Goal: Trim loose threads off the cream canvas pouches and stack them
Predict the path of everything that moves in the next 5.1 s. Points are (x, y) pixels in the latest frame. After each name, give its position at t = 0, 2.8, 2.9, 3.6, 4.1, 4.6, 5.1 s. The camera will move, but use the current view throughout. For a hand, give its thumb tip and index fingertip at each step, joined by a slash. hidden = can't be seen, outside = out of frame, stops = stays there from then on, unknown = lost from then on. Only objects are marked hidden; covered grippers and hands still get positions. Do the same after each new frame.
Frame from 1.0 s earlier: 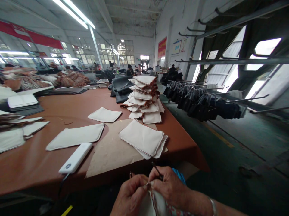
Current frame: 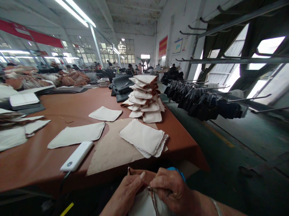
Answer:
black thread snips: (168, 193) (157, 166) (159, 163) (160, 163) (158, 166) (158, 167) (163, 165)
cream canvas pouch: (147, 199) hidden (143, 192) (150, 191) (151, 194) (154, 195) (155, 195)
left hand: (148, 175)/(147, 195) (145, 202)/(138, 190) (146, 195)/(142, 187) (153, 178)/(145, 183) (149, 179)/(147, 185) (148, 183)/(149, 187) (152, 182)/(148, 187)
right hand: (156, 192)/(150, 192) (142, 189)/(145, 184) (145, 178)/(148, 179) (150, 173)/(152, 176) (149, 182)/(152, 180) (154, 182)/(156, 183) (154, 183)/(156, 184)

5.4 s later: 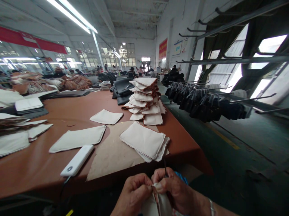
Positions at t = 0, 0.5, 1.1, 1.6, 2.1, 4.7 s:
black thread snips: (166, 171) (163, 167) (163, 176) (169, 174) (176, 171) (154, 125)
cream canvas pouch: (156, 202) (157, 202) (155, 207) (151, 207) (156, 202) (140, 82)
left hand: (151, 189)/(150, 194) (153, 185)/(150, 193) (157, 193)/(147, 198) (158, 184)/(158, 212) (157, 189)/(152, 205) (143, 156)/(144, 149)
right hand: (158, 189)/(157, 188) (155, 184)/(158, 186) (154, 191)/(154, 194) (164, 206)/(154, 200) (165, 173)/(158, 180) (153, 129)/(154, 130)

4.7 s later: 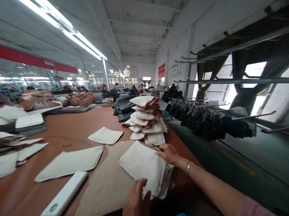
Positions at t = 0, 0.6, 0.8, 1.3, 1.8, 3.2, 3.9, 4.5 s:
black thread snips: (158, 148) (158, 162) (157, 163) (149, 205) outside (169, 215) outside outside
cream canvas pouch: (144, 165) (138, 170) (139, 184) outside outside outside outside outside
left hand: (146, 190)/(148, 180) (129, 157)/(131, 157) unknown
right hand: (157, 153)/(158, 154) (151, 167)/(153, 166) (151, 168)/(152, 167) outside outside outside outside outside

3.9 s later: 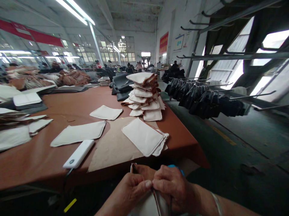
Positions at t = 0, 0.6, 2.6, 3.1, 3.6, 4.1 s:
black thread snips: (158, 166) (158, 170) (167, 156) (162, 170) (162, 167) (162, 163)
cream canvas pouch: (149, 198) (154, 197) hidden (152, 198) (154, 196) (155, 194)
left hand: (153, 181)/(143, 198) (154, 183)/(145, 196) (153, 199)/(147, 197) (159, 202)/(150, 192) (153, 188)/(148, 192) (152, 191)/(150, 192)
right hand: (159, 192)/(156, 195) (153, 189)/(159, 192) (150, 164)/(148, 159) (156, 194)/(155, 187) (154, 185)/(155, 185) (156, 181)/(156, 180)

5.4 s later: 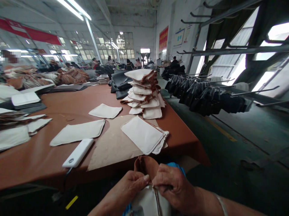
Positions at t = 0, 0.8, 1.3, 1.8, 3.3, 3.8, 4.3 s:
black thread snips: hidden (173, 169) (165, 176) (164, 174) hidden (151, 70) (159, 118)
cream canvas pouch: (149, 195) (156, 198) (158, 200) (151, 200) hidden (124, 103) (133, 77)
left hand: (152, 178)/(143, 193) (157, 193)/(143, 200) (158, 195)/(146, 205) (144, 175)/(147, 198) unknown
right hand: (159, 186)/(157, 193) (163, 176)/(157, 181) (160, 197)/(163, 200) (157, 197)/(162, 200) (148, 180)/(144, 161) (138, 79)/(140, 81) (153, 122)/(154, 123)

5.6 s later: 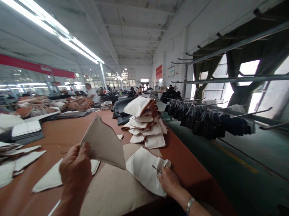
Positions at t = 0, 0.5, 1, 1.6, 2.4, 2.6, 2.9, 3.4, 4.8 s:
black thread snips: (158, 170) (167, 174) hidden hidden hidden hidden hidden hidden outside
right hand: (160, 176)/(161, 174) (158, 180)/(155, 177) unknown

